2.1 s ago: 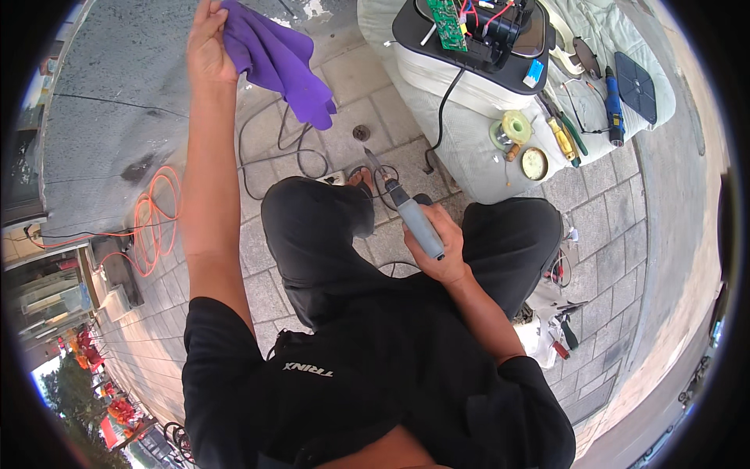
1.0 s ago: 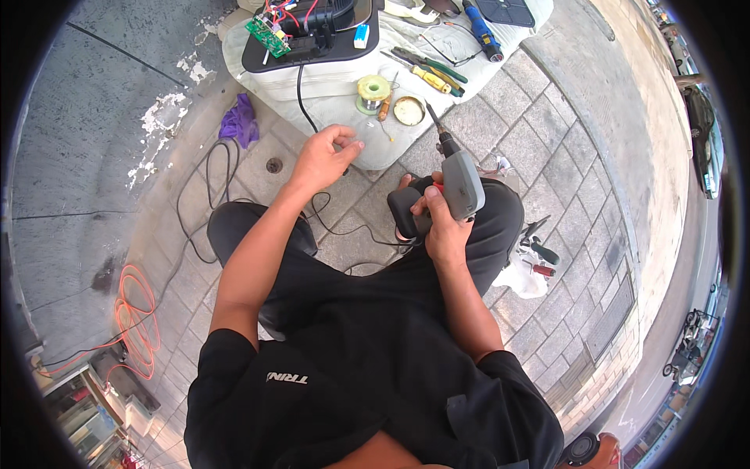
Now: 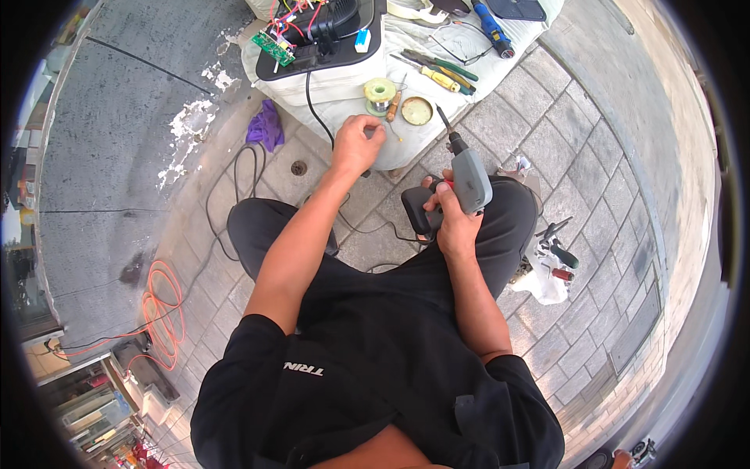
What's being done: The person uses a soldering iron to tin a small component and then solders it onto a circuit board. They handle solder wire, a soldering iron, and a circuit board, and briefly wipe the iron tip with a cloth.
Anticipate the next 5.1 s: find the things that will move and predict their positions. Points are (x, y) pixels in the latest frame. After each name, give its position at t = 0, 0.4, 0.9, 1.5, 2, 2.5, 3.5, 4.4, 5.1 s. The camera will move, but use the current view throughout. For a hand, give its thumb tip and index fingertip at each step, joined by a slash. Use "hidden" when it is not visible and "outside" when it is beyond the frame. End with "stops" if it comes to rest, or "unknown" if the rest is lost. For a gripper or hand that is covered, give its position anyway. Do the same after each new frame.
gray cordless soldering gun: (470, 181) (463, 180) (449, 181) (394, 163) (360, 170) (357, 175) (352, 181) stops
small metal component: hidden hidden (346, 137) (295, 136) (273, 156) stops
left hand: (382, 128)/(377, 124) (360, 138)/(358, 137) (344, 140)/(347, 132) (292, 139)/(287, 133) (272, 160)/(264, 160) (272, 163)/(262, 164) (270, 163)/(255, 164) (275, 164)/(263, 168) (274, 164)/(265, 170)
right hand: (441, 186)/(443, 174) (437, 187)/(439, 175) (422, 190)/(426, 176) (373, 187)/(373, 173) (345, 197)/(345, 186) (341, 200)/(342, 188) stops

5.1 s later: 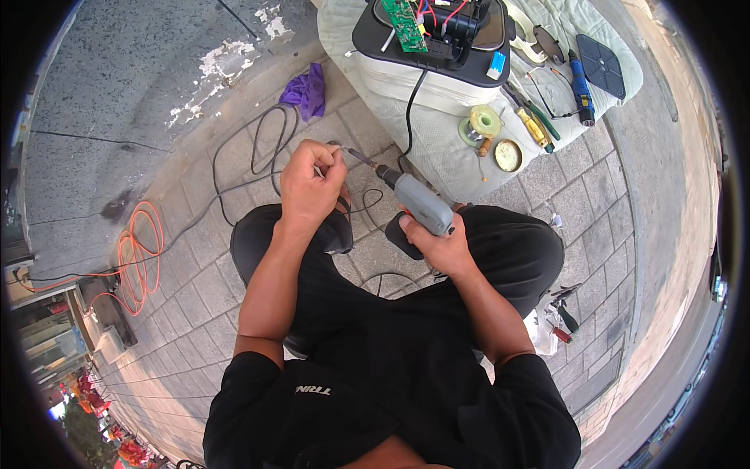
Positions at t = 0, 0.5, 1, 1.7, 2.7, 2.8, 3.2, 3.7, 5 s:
gray cordless soldering gun: (421, 204) (423, 205) (422, 204) (424, 200) (432, 194) (438, 195) (503, 154) (485, 137) (507, 149)
small metal component: (342, 148) (343, 147) (344, 147) (344, 147) (372, 206) hidden hidden hidden hidden
black-framed eyeglasses: (552, 93) (552, 93) (552, 93) (552, 93) (552, 93) (552, 93) (552, 93) (552, 93) (645, 138)
left hand: (338, 156)/(327, 160) (340, 156)/(329, 162) (340, 156)/(330, 161) (341, 156)/(330, 161) (367, 204)/(340, 196) (377, 226)/(348, 214) (468, 231)/(454, 225) (465, 204)/(458, 203) (478, 179)/(471, 180)
right hand: (404, 223)/(403, 211) (403, 224)/(403, 212) (403, 224)/(403, 212) (405, 221)/(406, 209) (409, 217)/(414, 192) (416, 213)/(424, 180) (483, 175)/(486, 145) (471, 170)/(479, 148) (669, 166)/(671, 152)

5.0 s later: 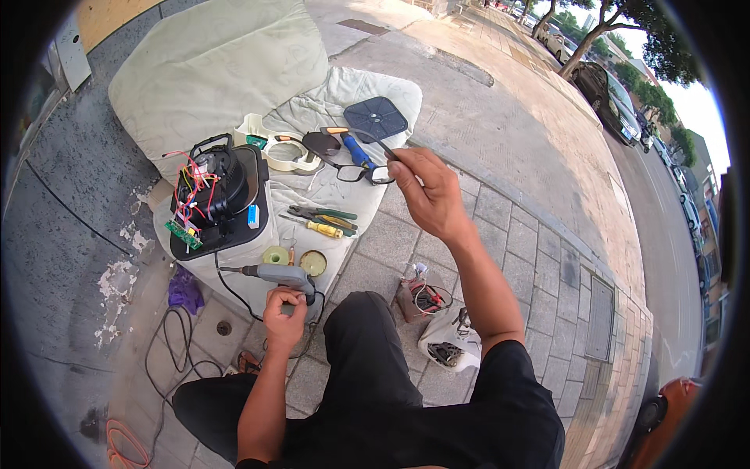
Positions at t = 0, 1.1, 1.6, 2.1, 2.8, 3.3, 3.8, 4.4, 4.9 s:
gray cordless soldering gun: (281, 276) (281, 276) (281, 276) (281, 276) (281, 276) (278, 276) (253, 292) (239, 310) (232, 294)
small metal component: hidden hidden hidden hidden hidden hidden (234, 326) (217, 332) hidden
black-framed eyeglasses: (364, 172) (366, 421) outside hidden hidden hidden hidden hidden hidden
left hand: (302, 299)/(295, 304) (303, 291)/(296, 294) (293, 293)/(286, 298) (304, 295)/(298, 299) (306, 294)/(300, 296) (306, 297)/(301, 299) (234, 332)/(225, 330) (213, 338)/(217, 331) (242, 328)/(248, 322)
right hand: (394, 168)/(392, 155) (514, 410)/(456, 381) (527, 453)/outside (564, 444)/outside (446, 381)/(421, 375) (298, 287)/(298, 268) (277, 301)/(275, 290) (271, 320)/(269, 308) (279, 313)/(257, 294)

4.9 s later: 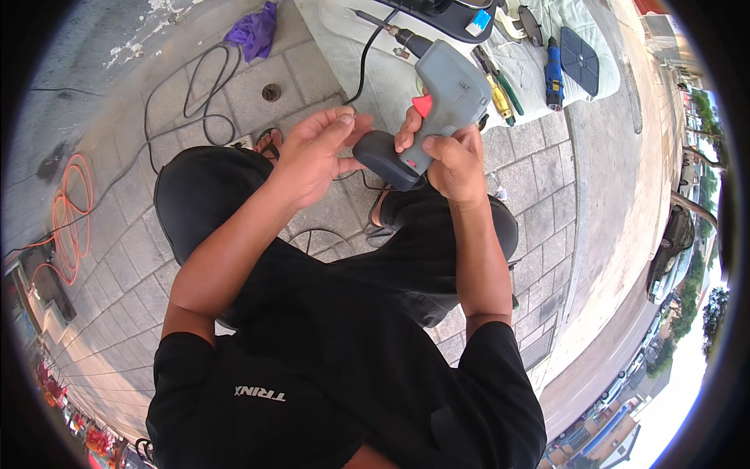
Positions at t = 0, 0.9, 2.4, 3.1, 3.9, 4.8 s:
gray cordless soldering gun: (451, 87) (413, 66) (419, 104) (415, 144) stops
small metal component: hidden hidden (323, 94) (289, 78) stops
left hand: (348, 117)/(358, 115) (332, 98)/(339, 95) (313, 100)/(316, 84) (279, 82)/(290, 93) stops
right hand: (429, 143)/(418, 99) (380, 144)/(395, 100) (386, 136)/(393, 115) (401, 162)/(401, 154) (400, 164)/(400, 162) (396, 169)/(400, 153)

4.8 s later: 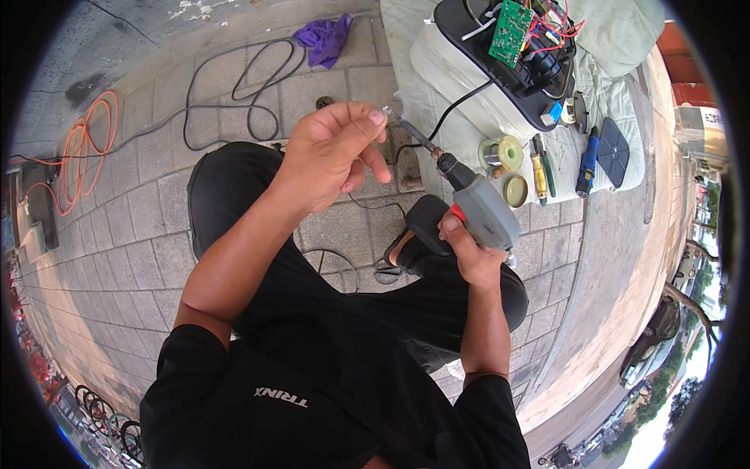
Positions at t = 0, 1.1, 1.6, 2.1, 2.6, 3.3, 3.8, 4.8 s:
left hand: (378, 110)/(380, 132) (377, 114)/(381, 129) (382, 118)/(385, 128) (380, 128)/(379, 124) (377, 121)/(377, 124) (369, 114)/(372, 137) (375, 120)/(379, 132) (384, 131)/(379, 125)

